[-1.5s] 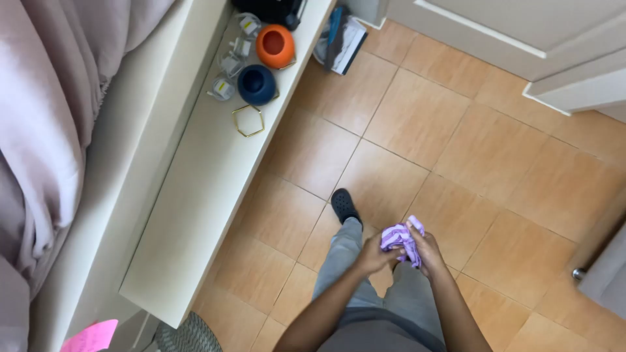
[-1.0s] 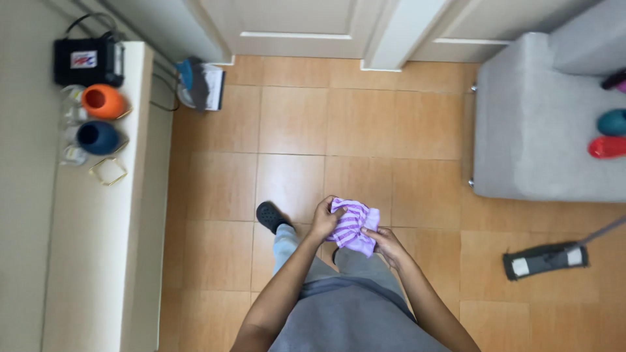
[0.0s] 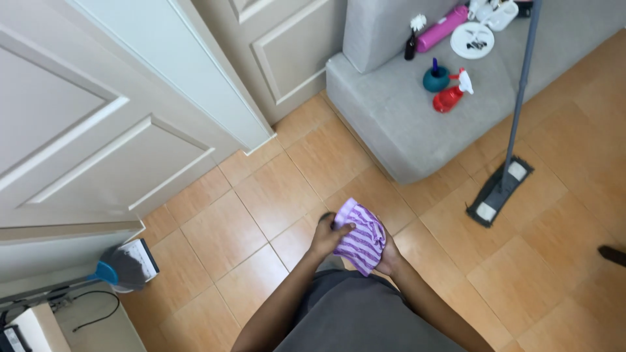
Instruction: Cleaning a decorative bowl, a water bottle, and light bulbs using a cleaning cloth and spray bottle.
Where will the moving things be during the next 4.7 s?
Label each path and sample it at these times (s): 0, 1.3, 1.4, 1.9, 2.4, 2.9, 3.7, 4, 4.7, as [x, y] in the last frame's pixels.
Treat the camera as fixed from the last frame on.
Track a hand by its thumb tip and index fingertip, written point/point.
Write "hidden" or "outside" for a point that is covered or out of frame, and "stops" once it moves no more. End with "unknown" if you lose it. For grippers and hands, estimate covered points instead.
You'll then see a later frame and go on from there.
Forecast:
purple striped cleaning cloth: [359, 237] [473, 131] [467, 124] [477, 111] [550, 113] [528, 103] [503, 108] [457, 79] [455, 72]
round teal decorative bowl: [436, 79] [436, 79] [436, 79] [436, 79] [436, 79] [436, 79] [396, 53] [401, 78] [409, 95]
red spray bottle with white trigger head: [451, 96] [451, 96] [451, 96] [451, 96] [451, 96] [451, 96] [451, 96] [451, 96] [438, 84]
blue and black pen: [435, 66] [435, 66] [435, 66] [435, 66] [419, 65] [438, 49] [456, 54] stops
left hand: [352, 223]/[338, 210] [470, 117]/[452, 108] [469, 113]/[450, 103] [437, 80]/[426, 81] [428, 56]/[415, 55] [434, 28]/[429, 37] [411, 58]/[402, 56] [413, 79]/[404, 79] [416, 88]/[403, 99]
right hand: [378, 217]/[352, 221] [487, 122]/[459, 128] [473, 121]/[455, 127] [487, 100]/[473, 106] [559, 101]/[544, 111] [537, 92]/[526, 102] [505, 99]/[496, 101] [447, 84]/[446, 60] [435, 73]/[424, 52]

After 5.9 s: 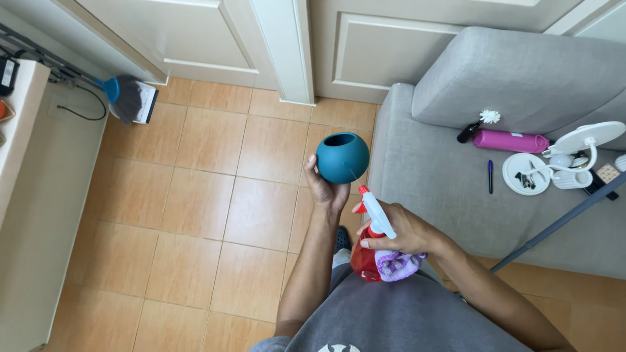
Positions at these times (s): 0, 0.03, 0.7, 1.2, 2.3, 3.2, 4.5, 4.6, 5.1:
purple striped cleaning cloth: [398, 265] [399, 266] [406, 276] [406, 276] [475, 236] [488, 205] [355, 190] [361, 196] [428, 207]
round teal decorative bowl: [342, 157] [343, 157] [345, 165] [344, 162] [407, 147] [449, 174] [342, 201] [348, 206] [425, 226]
red spray bottle with white trigger head: [370, 244] [370, 245] [377, 251] [377, 249] [440, 213] [462, 181] [461, 194] stops
left hand: [311, 156]/[329, 144] [312, 157]/[331, 144] [315, 167]/[343, 148] [310, 161]/[344, 147] [372, 139]/[413, 131] [434, 170]/[428, 163] [371, 217]/[341, 171] [378, 221]/[347, 177] [451, 252]/[415, 194]
right hand: [364, 246]/[356, 209] [364, 247]/[355, 209] [371, 255]/[363, 213] [370, 253]/[362, 213] [446, 214]/[447, 169] [472, 191]/[485, 169] [364, 229]/[352, 210] [368, 239]/[356, 218] [452, 222]/[422, 203]

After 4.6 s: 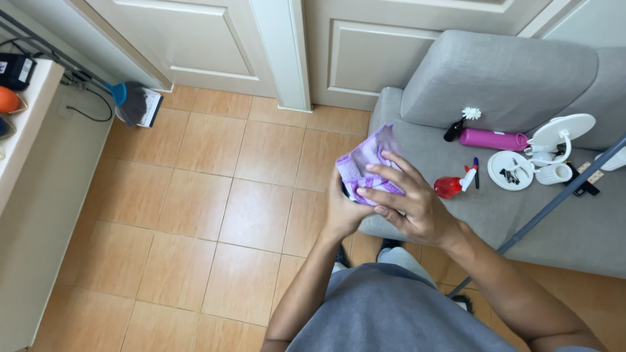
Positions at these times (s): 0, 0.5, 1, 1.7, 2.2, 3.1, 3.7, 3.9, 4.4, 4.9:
purple striped cleaning cloth: [370, 164] [433, 173] [534, 198] [452, 183] [402, 188] [428, 221] [494, 214] [468, 232] [430, 196] [393, 180]
round teal decorative bowl: [354, 184] [429, 199] [442, 174] [416, 196] [375, 200] [386, 226] [451, 226] [448, 211] [432, 217] [396, 226]
left hand: [384, 196]/[355, 157] [454, 222]/[420, 170] [472, 197]/[411, 147] [427, 218]/[407, 158] [375, 208]/[368, 169] [379, 235]/[368, 188] [471, 249]/[433, 190] [480, 247]/[440, 186] [460, 241]/[414, 180] [406, 257]/[382, 189]
right hand: [375, 206]/[363, 187] [457, 184]/[427, 173] [555, 231]/[525, 201] [477, 155]/[460, 143] [403, 187]/[396, 172] [431, 234]/[433, 207] [497, 227]/[489, 191] [469, 252]/[460, 225] [429, 207]/[419, 188] [388, 180]/[381, 162]

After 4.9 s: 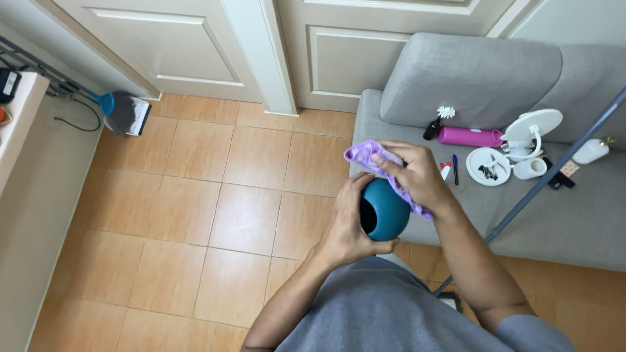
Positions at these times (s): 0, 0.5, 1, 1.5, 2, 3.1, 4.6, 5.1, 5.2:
purple striped cleaning cloth: [379, 164] [374, 189] [409, 193] [461, 206] [493, 194] [426, 207] [395, 154] [384, 164] [380, 169]
round teal decorative bowl: [382, 209] [343, 197] [371, 216] [421, 205] [453, 209] [372, 196] [376, 167] [362, 180] [357, 184]
red spray bottle with white trigger head: [450, 181] [450, 181] [450, 181] [450, 181] [450, 181] [450, 181] [450, 194] [423, 258] [422, 267]
left hand: [393, 240]/[369, 173] [355, 221]/[333, 166] [368, 240]/[363, 177] [432, 223]/[404, 174] [444, 225]/[433, 179] [328, 187]/[371, 171] [346, 162]/[370, 154] [327, 173]/[363, 163] [322, 176]/[360, 166]
right hand: [374, 163]/[368, 148] [375, 200]/[376, 172] [419, 182]/[392, 171] [460, 210]/[459, 186] [502, 186]/[486, 168] [453, 201]/[430, 179] [442, 188]/[436, 167] [398, 239]/[397, 223] [400, 238]/[400, 230]

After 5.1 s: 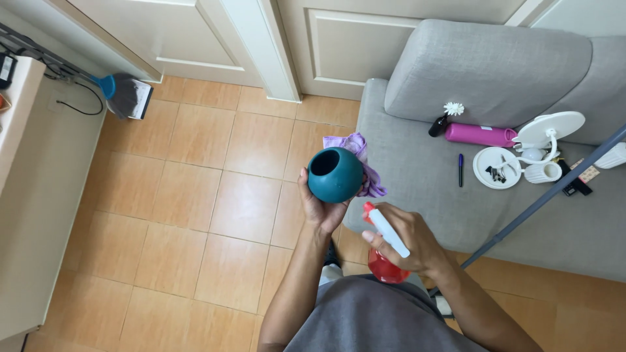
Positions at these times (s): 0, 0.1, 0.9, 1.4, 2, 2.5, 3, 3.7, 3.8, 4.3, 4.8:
purple striped cleaning cloth: [356, 158] [352, 163] [399, 148] [395, 151] [402, 163] [395, 214] [445, 210] [455, 246] [452, 253] [393, 223] [338, 348]
round teal decorative bowl: [335, 175] [329, 180] [372, 167] [366, 168] [358, 178] [344, 178] [398, 216] [413, 225] [416, 230] [376, 255] [284, 264]
red spray bottle with white trigger head: [388, 254] [388, 263] [438, 178] [445, 177] stops
left hand: [298, 170]/[337, 157] [292, 174]/[333, 160] [336, 160]/[379, 151] [330, 160]/[376, 153] [319, 169]/[363, 158] [309, 185]/[333, 160] [365, 195]/[404, 184] [388, 229]/[417, 196] [388, 242]/[410, 198] [341, 266]/[363, 222] [251, 287]/[282, 240]
right hand: [365, 236]/[366, 219] [368, 234]/[370, 225] [433, 175]/[442, 161] [431, 200]/[445, 175] [418, 175]/[399, 180] [391, 237]/[392, 207] [434, 224]/[422, 209] [442, 275]/[454, 241] [436, 272]/[452, 251] [385, 251]/[381, 239] [327, 346]/[317, 336]

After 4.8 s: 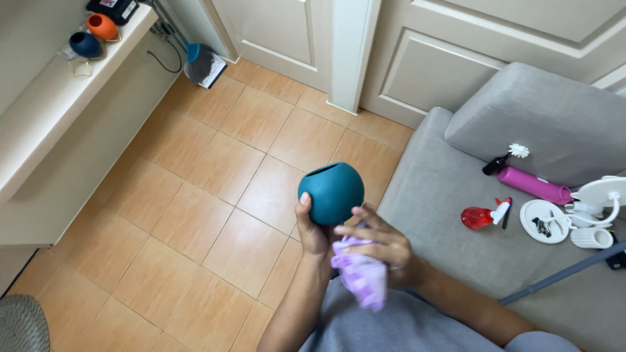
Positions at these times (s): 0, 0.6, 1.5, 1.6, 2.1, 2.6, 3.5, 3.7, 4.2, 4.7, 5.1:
purple striped cleaning cloth: [361, 268] [342, 186] [253, 91] [243, 95] [137, 89] [118, 84] [111, 78] [120, 87] [145, 156] [176, 183] [180, 189]
round teal decorative bowl: [331, 194] [315, 205] [215, 122] [202, 116] [122, 148] [101, 124] [87, 74] [99, 75] [106, 124] [65, 95] [47, 67]
left hand: [302, 196]/[332, 179] [295, 205]/[314, 176] [218, 145]/[196, 111] [196, 133]/[184, 114] [113, 169]/[117, 119] [114, 143]/[59, 104] [78, 81]/[77, 79] [78, 89]/[53, 69] [66, 120]/[78, 91] [74, 102]/[52, 88] [60, 80]/[36, 59]
right hand: [351, 265]/[346, 251] [332, 196]/[329, 184] [236, 108]/[226, 90] [217, 109]/[218, 85] [121, 96]/[123, 84] [119, 101]/[115, 88] [94, 92]/[99, 50] [102, 66]/[100, 62] [151, 120]/[137, 127] [183, 166]/[173, 174] [177, 180]/[176, 184]

